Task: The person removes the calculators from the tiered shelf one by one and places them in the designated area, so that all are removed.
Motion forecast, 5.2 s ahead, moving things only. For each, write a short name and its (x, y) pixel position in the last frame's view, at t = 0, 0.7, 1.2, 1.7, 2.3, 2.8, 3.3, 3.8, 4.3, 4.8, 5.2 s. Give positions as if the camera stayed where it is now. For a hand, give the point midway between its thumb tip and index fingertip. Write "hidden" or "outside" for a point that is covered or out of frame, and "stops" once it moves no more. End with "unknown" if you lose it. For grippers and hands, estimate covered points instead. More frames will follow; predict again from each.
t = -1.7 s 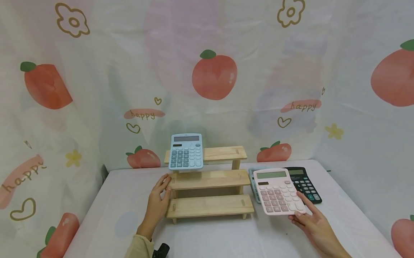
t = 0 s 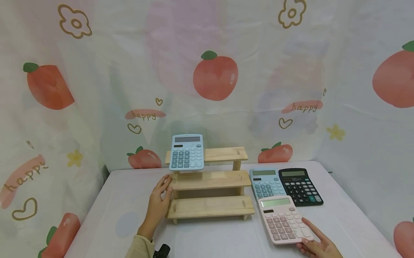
right hand: (310, 230) (310, 230) (310, 229) (310, 228) (312, 229) (313, 232) (313, 233) (313, 226) (296, 213) (273, 199) (263, 193)

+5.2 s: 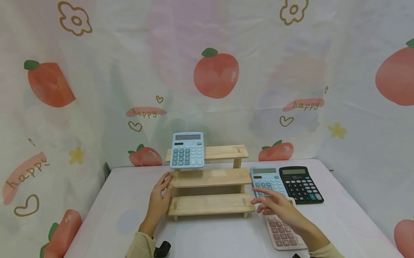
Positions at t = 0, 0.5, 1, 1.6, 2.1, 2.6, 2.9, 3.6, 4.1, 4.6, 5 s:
right hand: (263, 191) (256, 188) (246, 184) (237, 178) (229, 172) (221, 167) (218, 164) (212, 158) (209, 155) stops

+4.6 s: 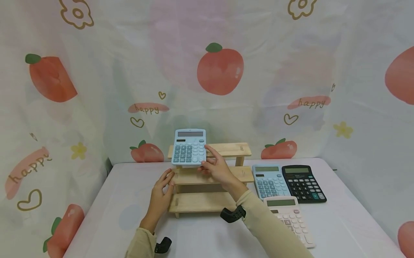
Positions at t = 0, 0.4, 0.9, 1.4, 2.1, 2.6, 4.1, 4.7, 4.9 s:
light blue calculator: (190, 147) (190, 148) (194, 148) (203, 151) (211, 157) (217, 163) (236, 177) (242, 180) (244, 181)
right hand: (211, 153) (212, 153) (217, 155) (227, 159) (235, 164) (242, 171) (263, 185) (270, 188) (272, 189)

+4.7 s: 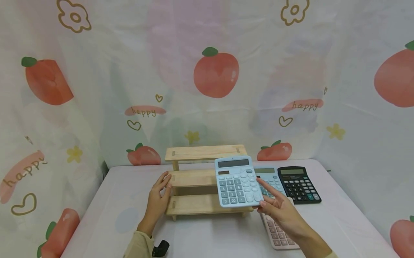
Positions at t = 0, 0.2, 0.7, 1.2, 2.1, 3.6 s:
light blue calculator: (238, 181) (241, 183) (249, 185) (258, 187) (274, 189) (299, 197)
right hand: (266, 189) (268, 189) (277, 191) (287, 193) (303, 196) (329, 206)

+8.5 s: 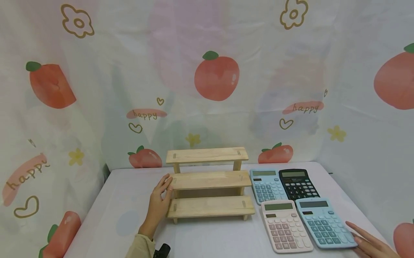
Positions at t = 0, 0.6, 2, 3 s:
right hand: (350, 226) (352, 226) (334, 205) (305, 184)

